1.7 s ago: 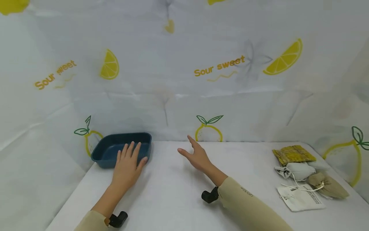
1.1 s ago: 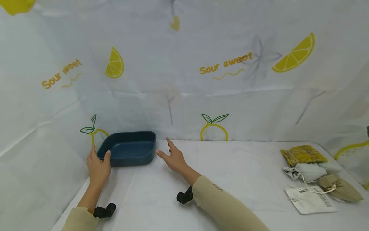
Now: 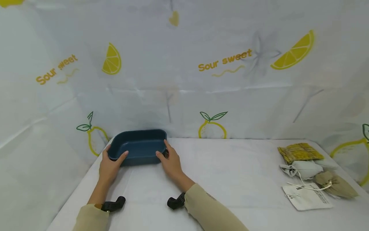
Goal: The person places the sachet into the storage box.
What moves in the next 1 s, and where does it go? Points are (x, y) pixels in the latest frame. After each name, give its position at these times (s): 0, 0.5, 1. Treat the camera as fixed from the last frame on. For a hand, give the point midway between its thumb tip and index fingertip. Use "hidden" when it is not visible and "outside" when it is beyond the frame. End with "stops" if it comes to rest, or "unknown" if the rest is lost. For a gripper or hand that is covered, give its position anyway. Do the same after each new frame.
dark blue storage box: (138, 146) (157, 147) (179, 147)
left hand: (120, 149) (141, 148) (162, 149)
right hand: (165, 146) (185, 147) (208, 147)

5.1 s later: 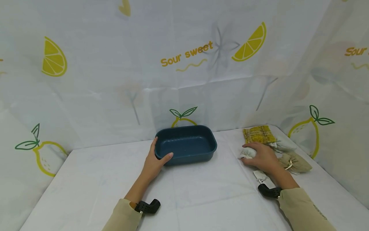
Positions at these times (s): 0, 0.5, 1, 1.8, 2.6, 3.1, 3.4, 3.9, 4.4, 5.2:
light grey drawstring sachet: (250, 153) (246, 149) (219, 135) (194, 134) (196, 142) (195, 141) (192, 139) (198, 140) stops
flat white printed sachet: (263, 176) (263, 176) (263, 176) (263, 176) (263, 176) (263, 176) (263, 176) (263, 176) (263, 176) (259, 186)
right hand: (247, 153) (244, 148) (218, 136) (196, 136) (197, 142) (198, 142) (195, 141) (213, 142) (252, 158) (255, 176)

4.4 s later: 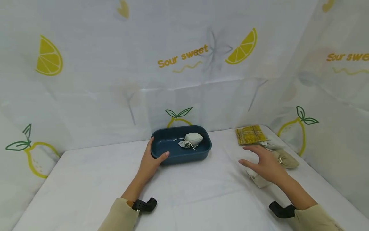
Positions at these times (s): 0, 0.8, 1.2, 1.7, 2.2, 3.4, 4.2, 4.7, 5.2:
flat white printed sachet: (259, 178) (253, 173) (253, 173) (247, 173) (227, 168) (231, 163) (216, 149) (185, 141) (184, 144)
right hand: (245, 155) (248, 173) (242, 173) (246, 171) (225, 165) (229, 158) (212, 152) (186, 143) (185, 141)

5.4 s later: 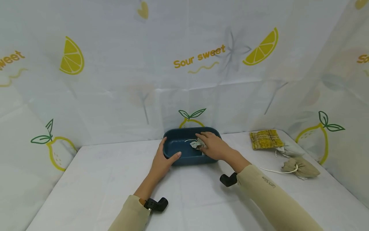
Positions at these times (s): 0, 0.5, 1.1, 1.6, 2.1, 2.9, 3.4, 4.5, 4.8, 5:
flat white printed sachet: (199, 145) (204, 147) (206, 149) (210, 150) stops
tan burlap sachet: (302, 167) (302, 167) (302, 167) (302, 167) (302, 167) (297, 163) (296, 164) (295, 159) (281, 151) (268, 142)
right hand: (202, 142) (209, 150) (212, 148) (238, 148) (277, 146) (293, 158) (291, 162) (292, 159) (277, 150) (263, 143)

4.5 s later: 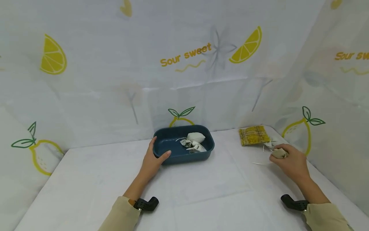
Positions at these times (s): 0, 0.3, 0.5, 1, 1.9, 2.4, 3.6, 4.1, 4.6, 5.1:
tan burlap sachet: (280, 153) (266, 146) (253, 137) (217, 124) (184, 140) (181, 147) (185, 148) stops
right hand: (278, 154) (264, 146) (250, 139) (214, 127) (184, 144) (180, 150) (232, 125) (255, 125) (273, 130) (273, 138)

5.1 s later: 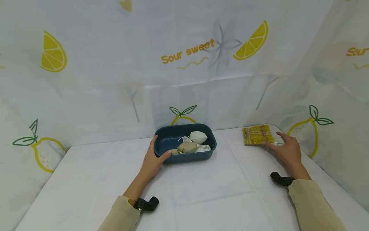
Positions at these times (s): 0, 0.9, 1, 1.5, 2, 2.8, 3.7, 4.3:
plain white drawstring sachet: (278, 142) (279, 151) (279, 152) (278, 152) (279, 152) (245, 137) (191, 121) (179, 131)
right hand: (277, 138) (277, 150) (277, 151) (275, 153) (277, 152) (242, 138) (189, 123) (177, 133)

